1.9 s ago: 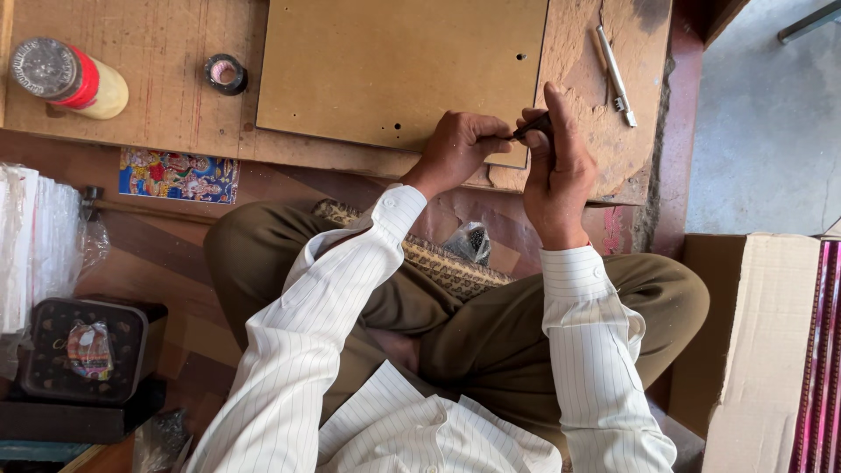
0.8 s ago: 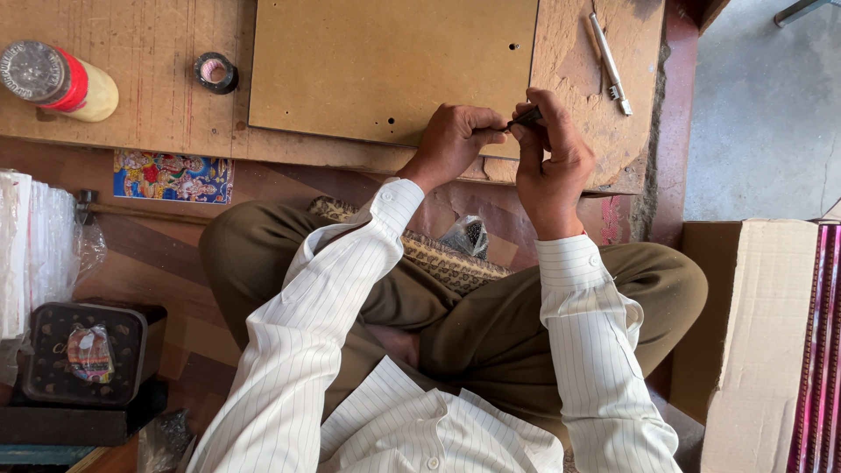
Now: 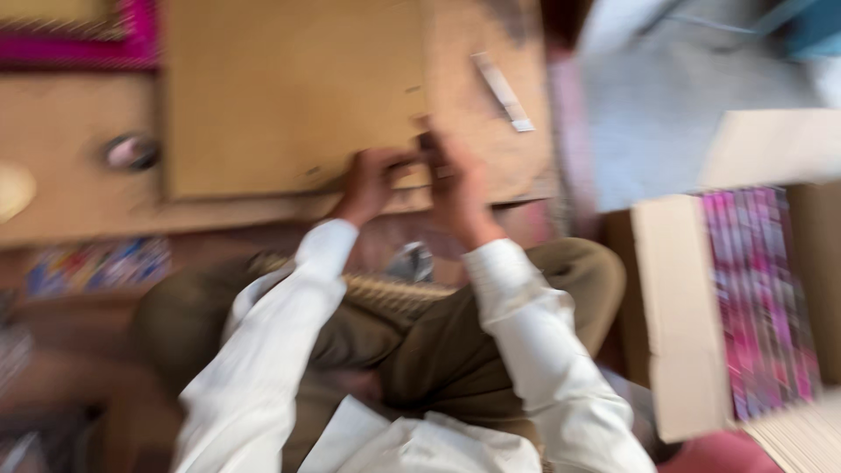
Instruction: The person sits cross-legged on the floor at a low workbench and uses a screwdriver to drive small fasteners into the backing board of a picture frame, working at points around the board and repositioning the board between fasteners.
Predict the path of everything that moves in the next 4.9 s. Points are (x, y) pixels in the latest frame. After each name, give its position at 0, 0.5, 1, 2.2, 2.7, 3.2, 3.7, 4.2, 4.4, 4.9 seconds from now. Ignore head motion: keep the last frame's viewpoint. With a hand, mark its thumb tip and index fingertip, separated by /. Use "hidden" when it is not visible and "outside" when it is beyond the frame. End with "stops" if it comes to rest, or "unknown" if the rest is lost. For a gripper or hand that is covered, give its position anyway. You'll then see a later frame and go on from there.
black-handled screwdriver: (426, 142) (423, 142) (420, 143) (416, 149) (416, 147) (415, 157) (406, 153) (410, 150) stops
left hand: (411, 167)/(418, 154) (393, 175)/(406, 168) (406, 171)/(405, 165) (411, 173)/(411, 164) stops
right hand: (431, 156)/(426, 119) (411, 170)/(417, 122) (419, 152)/(416, 120) (410, 159)/(408, 125) (411, 159)/(414, 123) (407, 160)/(410, 130) (399, 156)/(398, 136) (408, 149)/(404, 121) (409, 147)/(403, 119) (402, 154)/(412, 146)

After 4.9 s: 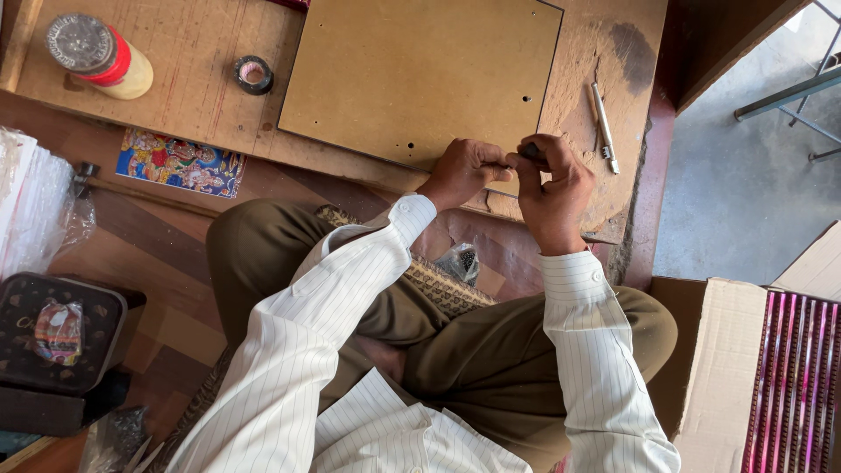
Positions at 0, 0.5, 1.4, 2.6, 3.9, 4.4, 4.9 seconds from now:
black-handled screwdriver: (528, 152) (523, 148) (522, 149) (522, 151) (521, 136) stops
right hand: (516, 154)/(530, 149) (513, 150)/(525, 122) (516, 150)/(523, 121) (524, 146)/(522, 119) (512, 148)/(526, 111) (516, 147)/(526, 111) (514, 144)/(518, 127)

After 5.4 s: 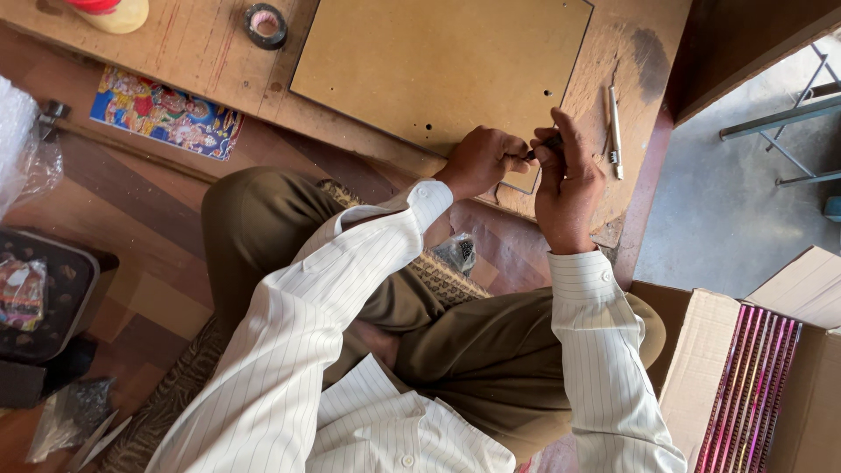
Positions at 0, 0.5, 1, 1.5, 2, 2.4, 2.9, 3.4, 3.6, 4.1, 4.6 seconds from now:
black-handled screwdriver: (543, 148) (546, 150) (551, 151) (548, 151) (555, 146) (557, 150) (551, 142) (548, 157) (549, 155) (601, 186) (623, 190)
picture frame with brown backing board: (442, 68) (442, 68) (442, 68) (442, 68) (442, 68) (442, 68) (442, 68) (442, 68) (442, 68) (455, 49) (492, 53)
left hand: (528, 168)/(524, 161) (530, 171)/(528, 162) (528, 172)/(524, 165) (525, 170)/(517, 165) (526, 169)/(526, 160) (528, 167)/(524, 163) (514, 161)/(534, 158) (510, 164)/(523, 161) (519, 169)/(526, 164) (491, 174)/(512, 168) (541, 164)/(553, 156)
right hand: (550, 144)/(557, 111) (548, 149)/(553, 120) (546, 150)/(552, 140) (546, 151)/(559, 126) (541, 145)/(560, 139) (548, 145)/(556, 141) (538, 163)/(557, 125) (544, 164)/(559, 142) (546, 171)/(562, 139) (639, 158)/(650, 142) (653, 165)/(673, 146)

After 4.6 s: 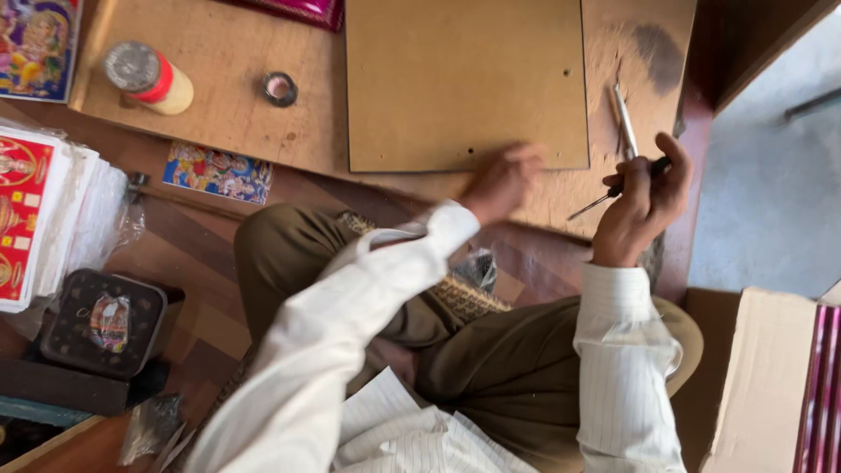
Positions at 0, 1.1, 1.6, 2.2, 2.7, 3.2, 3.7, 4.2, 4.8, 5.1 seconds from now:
black-handled screwdriver: (618, 188) (488, 257) (506, 202) (486, 153) (494, 152) (511, 154) (500, 158) (542, 126) (500, 134) (493, 130)
left hand: (535, 173)/(546, 163) (457, 161)/(453, 159) (460, 157)/(458, 158) (445, 149)/(454, 142) (454, 143)/(456, 143) (455, 146)/(457, 146) (452, 133)/(455, 132) (458, 145)/(458, 150) (452, 144)/(454, 145) (458, 149)/(454, 150)
right hand: (644, 159)/(663, 136) (484, 262)/(488, 261) (489, 198)/(484, 196) (472, 152)/(468, 144) (479, 152)/(475, 145) (489, 149)/(490, 146) (482, 157)/(479, 152) (529, 127)/(546, 85) (499, 137)/(516, 92) (494, 134)/(516, 89)

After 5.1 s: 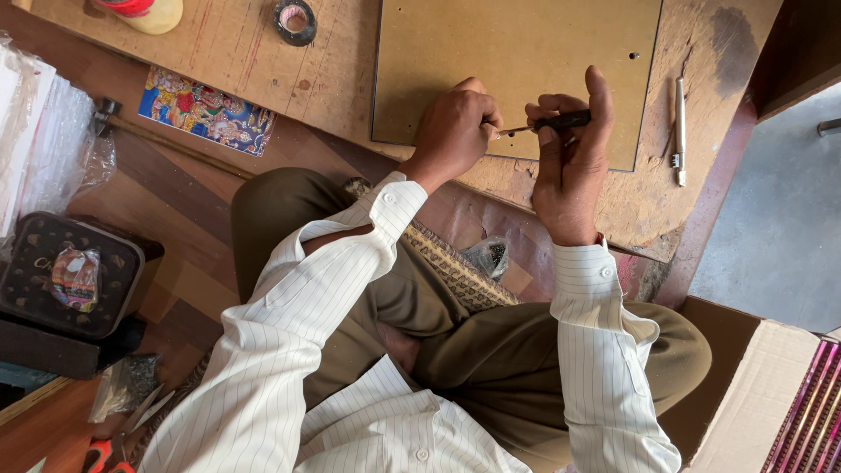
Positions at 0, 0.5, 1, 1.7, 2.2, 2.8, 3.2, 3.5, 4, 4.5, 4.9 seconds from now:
black-handled screwdriver: (552, 124) (549, 125) (525, 131) (532, 122) (530, 119) (527, 108) (528, 109) (519, 115) (543, 106) (542, 104) (549, 107)
left hand: (494, 131)/(491, 132) (493, 127)/(493, 129) (474, 134)/(477, 131) (470, 131)/(472, 130) (488, 141)/(490, 127) (484, 128)/(476, 128) (485, 126)/(485, 126) (488, 130)/(488, 125) (517, 130)/(512, 123) stops
right hand: (550, 126)/(594, 81) (548, 129)/(586, 81) (524, 140)/(547, 101) (517, 134)/(557, 79) (518, 127)/(547, 83) (513, 123)/(548, 74) (509, 122)/(541, 90) (513, 130)/(538, 81) (548, 103)/(562, 72) (542, 106)/(558, 72) (531, 105)/(562, 99)

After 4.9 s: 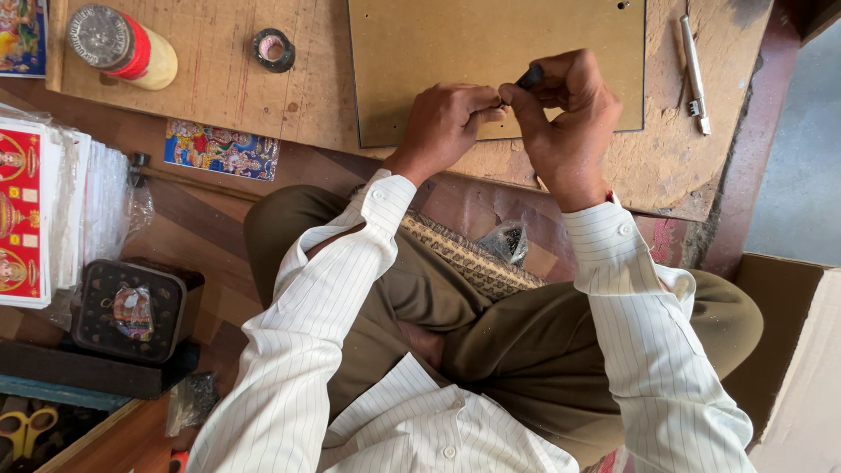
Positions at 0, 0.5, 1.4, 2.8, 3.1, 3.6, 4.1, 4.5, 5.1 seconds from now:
right hand: (508, 82)/(538, 69) (515, 76)/(542, 54) (514, 75)/(545, 68) (513, 76)/(533, 69) (515, 70)/(532, 62) (523, 73)/(538, 59) (528, 80)/(534, 42) (530, 83)/(545, 69) (522, 82)/(525, 70)

